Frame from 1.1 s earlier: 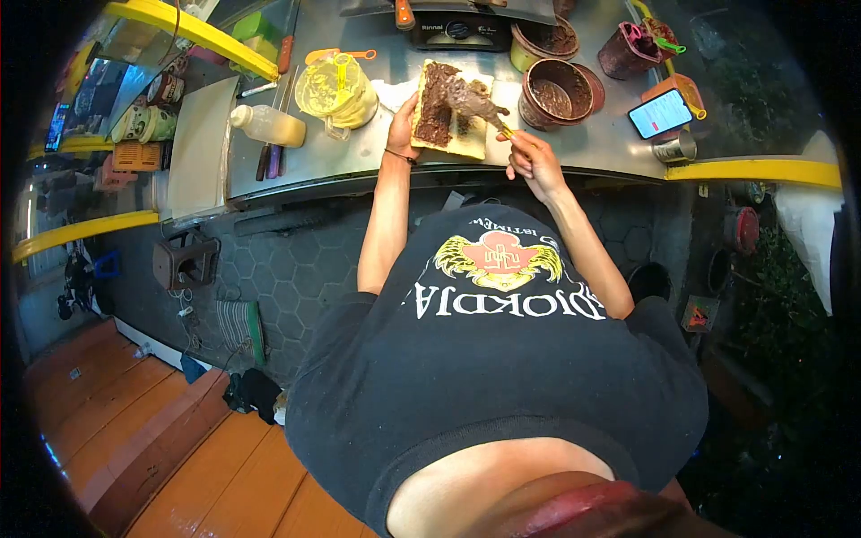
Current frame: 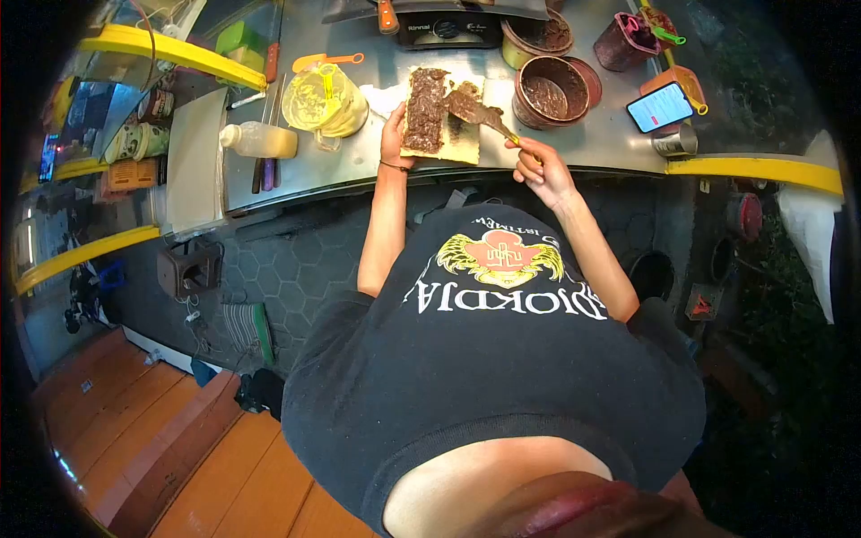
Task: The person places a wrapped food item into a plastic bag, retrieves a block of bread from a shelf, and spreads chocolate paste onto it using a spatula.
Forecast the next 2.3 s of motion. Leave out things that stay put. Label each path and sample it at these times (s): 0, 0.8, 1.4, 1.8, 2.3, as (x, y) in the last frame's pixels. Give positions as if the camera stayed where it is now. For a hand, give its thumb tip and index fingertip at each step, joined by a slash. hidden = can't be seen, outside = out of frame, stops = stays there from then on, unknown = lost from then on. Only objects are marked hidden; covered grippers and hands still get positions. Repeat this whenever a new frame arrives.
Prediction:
block of bread: (441, 117) (466, 108) stops
chocolate-covered spatula with yellow handle: (482, 114) (580, 103) (590, 127) (587, 137) (625, 131)
brown tub of chocolate paste: (550, 93) (550, 93) (550, 93) (569, 102) (565, 99)
left hand: (402, 102)/(423, 92) (472, 102)/(451, 73) (534, 118)/(502, 57) (550, 126)/(514, 58) (569, 134)/(520, 68)
right hand: (526, 138)/(508, 143) (609, 133)/(600, 142) (628, 159)/(625, 142) (625, 173)/(626, 159) (658, 163)/(650, 169)

